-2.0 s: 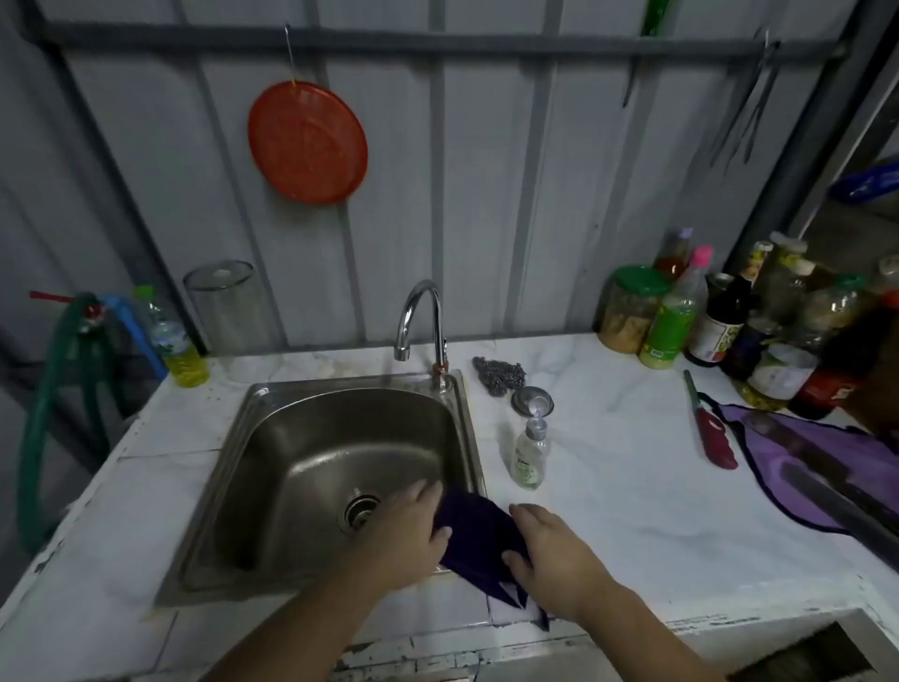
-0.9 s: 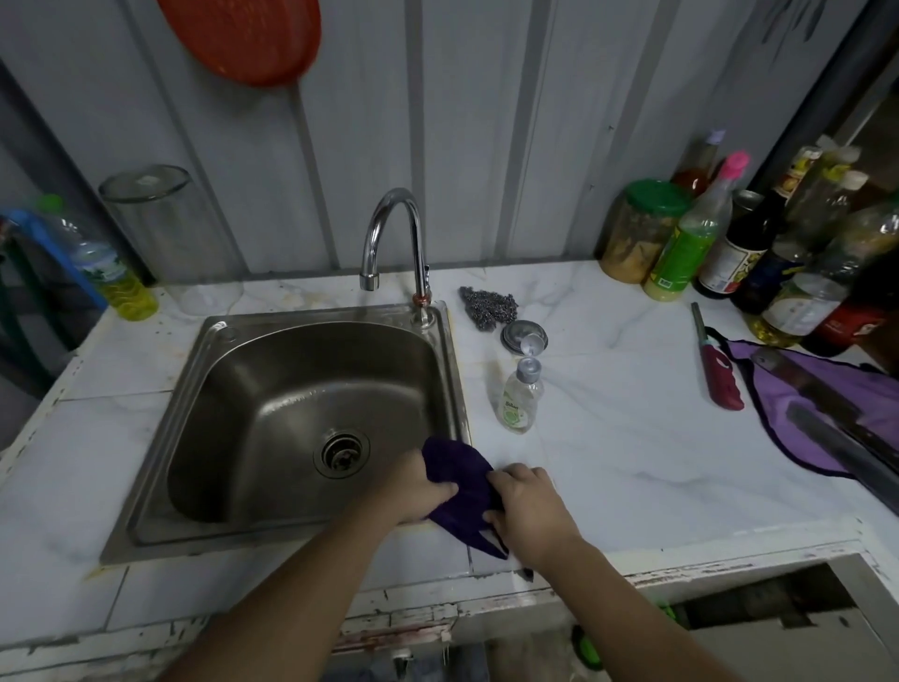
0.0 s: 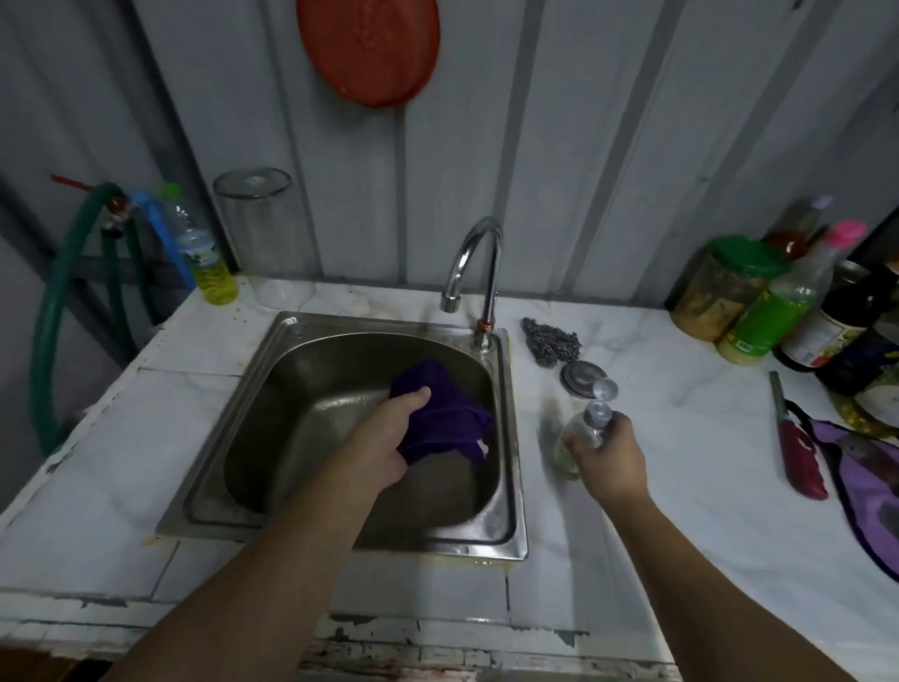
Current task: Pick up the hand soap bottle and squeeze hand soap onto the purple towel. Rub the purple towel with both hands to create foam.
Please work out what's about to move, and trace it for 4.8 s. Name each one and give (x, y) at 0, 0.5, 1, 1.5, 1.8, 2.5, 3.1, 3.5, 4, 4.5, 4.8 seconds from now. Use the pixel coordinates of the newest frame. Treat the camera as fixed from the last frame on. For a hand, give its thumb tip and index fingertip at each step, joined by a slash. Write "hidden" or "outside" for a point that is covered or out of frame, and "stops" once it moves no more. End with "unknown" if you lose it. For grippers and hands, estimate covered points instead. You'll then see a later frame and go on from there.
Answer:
dark purple towel: (442, 413) (426, 408) (426, 409) (425, 406) (425, 405) (427, 407) (426, 409) (433, 417) (427, 415) (391, 402) (368, 391)
small clear hand soap bottle: (582, 437) (553, 408) (461, 345) (448, 341) (451, 339) (455, 342) (541, 366) (569, 449) (565, 463) (556, 457) (556, 457)
left hand: (435, 393)/(429, 388) (418, 385)/(419, 384) (414, 386)/(414, 387) (411, 382)/(413, 384) (412, 383)/(413, 385) (413, 384)/(412, 386) (417, 386)/(415, 389) (424, 394)/(422, 396) (415, 397)/(414, 397) (381, 384)/(386, 375) (348, 322)/(373, 361)
right hand: (569, 431)/(594, 426) (546, 428)/(553, 409) (500, 336)/(475, 320) (476, 321)/(457, 311) (480, 319)/(460, 308) (489, 328)/(465, 313) (519, 374)/(537, 362) (558, 456)/(575, 456) (544, 481)/(570, 457) (406, 350)/(394, 395) (382, 352)/(399, 348)

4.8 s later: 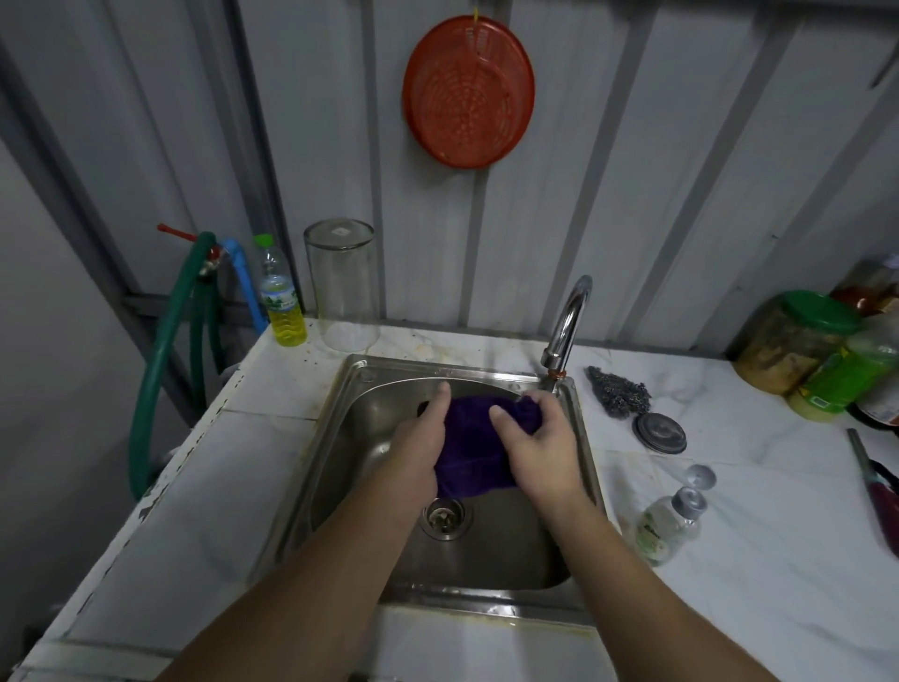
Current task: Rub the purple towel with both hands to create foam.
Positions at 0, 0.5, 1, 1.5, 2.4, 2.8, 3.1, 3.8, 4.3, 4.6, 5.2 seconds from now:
dark purple towel: (475, 447) (506, 461) (500, 463) (493, 447) (479, 428) (479, 432) (497, 426) (473, 407) (472, 420) (484, 443) (465, 412)
left hand: (455, 377)/(471, 415) (493, 416)/(512, 429) (486, 412)/(506, 427) (481, 399)/(498, 411) (465, 383)/(481, 412) (452, 380)/(475, 403) (486, 398)/(502, 404) (450, 378)/(460, 394) (453, 388)/(466, 397) (474, 398)/(487, 407) (449, 397)/(455, 406)
right hand: (493, 408)/(509, 405) (516, 399)/(508, 418) (514, 402)/(505, 425) (507, 386)/(497, 408) (451, 426)/(469, 452) (500, 382)/(481, 414) (514, 356)/(508, 393) (463, 392)/(472, 425) (469, 383)/(468, 412) (494, 384)/(485, 408) (452, 393)/(454, 426)

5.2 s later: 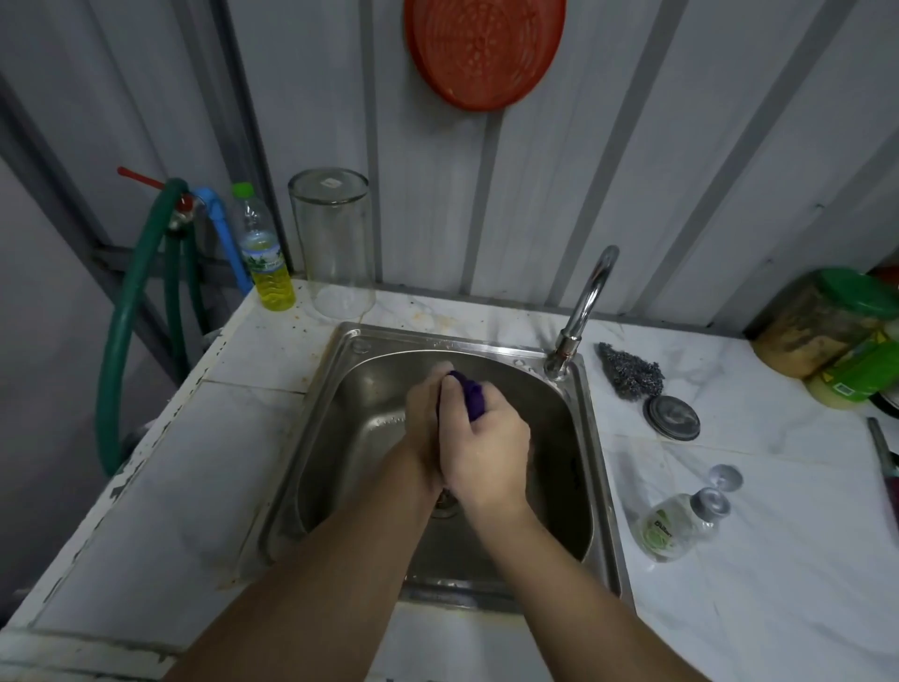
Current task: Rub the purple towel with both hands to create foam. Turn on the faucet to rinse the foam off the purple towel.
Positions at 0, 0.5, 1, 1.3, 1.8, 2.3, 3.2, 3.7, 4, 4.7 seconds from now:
dark purple towel: (468, 399) (481, 421) (471, 406) (447, 414) (467, 409) (477, 434) (516, 425) (546, 402) (533, 387) (553, 385)
left hand: (450, 379)/(457, 392) (432, 358)/(446, 384) (455, 374)/(465, 382) (444, 371)/(463, 394) (451, 390)/(466, 401) (470, 394)/(493, 408) (510, 378)/(533, 397) (556, 379)/(537, 375) (530, 369)/(529, 352) (541, 364)/(555, 339)
right hand: (454, 380)/(456, 416) (509, 347)/(495, 376) (496, 366)/(477, 377) (417, 419)/(433, 426) (448, 394)/(466, 432) (484, 368)/(482, 408) (532, 366)/(515, 384) (634, 333)/(632, 340) (615, 323)/(599, 300) (616, 343)/(586, 330)

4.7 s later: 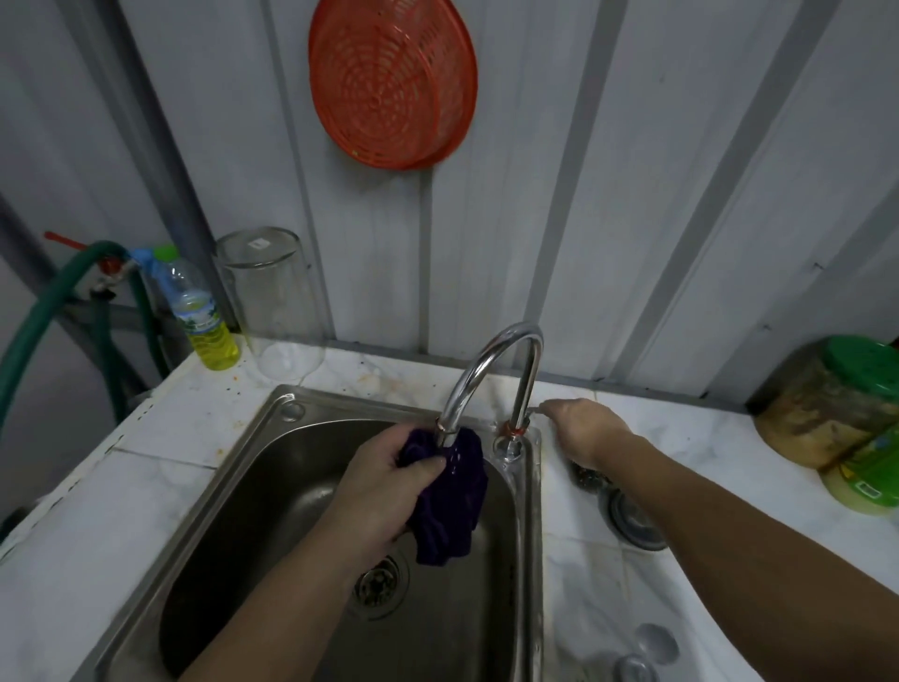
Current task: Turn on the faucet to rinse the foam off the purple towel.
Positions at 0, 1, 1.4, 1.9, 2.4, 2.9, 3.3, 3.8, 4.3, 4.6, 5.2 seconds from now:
dark purple towel: (448, 492) (424, 501) (429, 525) (428, 526) (407, 510) (404, 526) (442, 485) (411, 513) (434, 497) (424, 490) (446, 482)
left hand: (441, 462)/(452, 435) (424, 501)/(442, 462) (399, 509)/(436, 448) (427, 492)/(423, 481) (414, 450)/(430, 424) (411, 440)/(414, 474) (423, 457)/(426, 415) (409, 436)/(424, 478) (411, 455)/(434, 454) (415, 439)/(439, 470) (420, 460)/(436, 439)
right hand: (569, 424)/(539, 405) (411, 500)/(417, 465) (446, 523)/(423, 478) (457, 510)/(447, 476) (421, 481)/(444, 428) (414, 487)/(412, 481) (432, 476)/(480, 435) (418, 509)/(411, 484) (432, 492)/(464, 455) (390, 475)/(401, 481) (461, 485)/(467, 463)

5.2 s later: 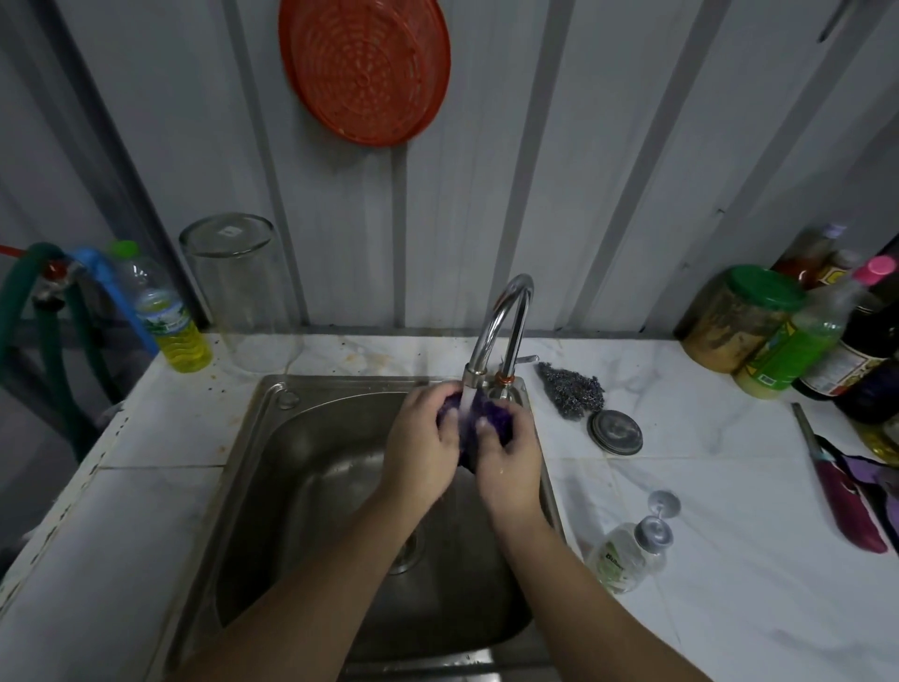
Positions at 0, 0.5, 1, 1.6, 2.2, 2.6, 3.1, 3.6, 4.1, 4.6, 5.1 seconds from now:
dark purple towel: (475, 425) (472, 438) (461, 440) (454, 437) (447, 436) (454, 439) (456, 429) (478, 446) (465, 434) (468, 433) (481, 410)
left hand: (450, 410)/(458, 390) (442, 396)/(456, 433) (443, 425)/(455, 397) (435, 387)/(456, 413) (429, 391)/(432, 394) (448, 385)/(461, 396) (441, 386)/(469, 405) (453, 424)/(476, 394) (444, 407)/(460, 418) (446, 397)/(468, 405) (434, 383)/(458, 408)
right hand: (487, 425)/(489, 405) (470, 421)/(464, 427) (473, 431)/(477, 415) (442, 427)/(445, 431) (459, 402)/(456, 413) (459, 472)/(457, 438) (472, 407)/(460, 420) (478, 461)/(480, 429) (479, 413)/(464, 421) (448, 432)/(456, 401) (470, 400)/(456, 406)

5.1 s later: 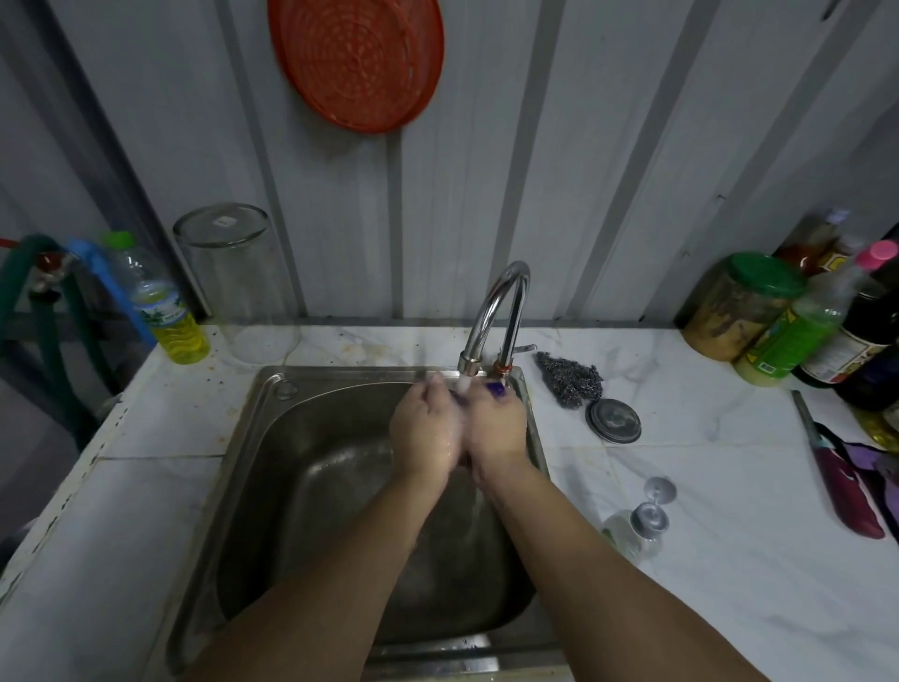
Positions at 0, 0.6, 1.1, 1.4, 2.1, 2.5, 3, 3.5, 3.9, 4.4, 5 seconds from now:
dark purple towel: (478, 398) (450, 410) (458, 427) (462, 432) (470, 429) (470, 445) (472, 419) (464, 420) (475, 428) (473, 455) (473, 426)
left hand: (430, 371)/(454, 397) (422, 366)/(431, 389) (427, 369)/(468, 392) (446, 373)/(469, 398) (453, 380)/(479, 395) (458, 378)/(468, 405) (449, 379)/(468, 394) (440, 384)/(457, 385) (467, 384)/(508, 406) (449, 381)/(463, 428) (446, 385)/(469, 407)
right hand: (467, 388)/(453, 394) (452, 408)/(464, 371) (449, 379)/(448, 383) (470, 386)/(439, 404) (463, 381)/(462, 385) (482, 390)/(469, 414) (450, 412)/(450, 414) (477, 415)/(473, 393) (473, 401)/(474, 379) (476, 394)/(456, 408) (449, 412)/(452, 435)

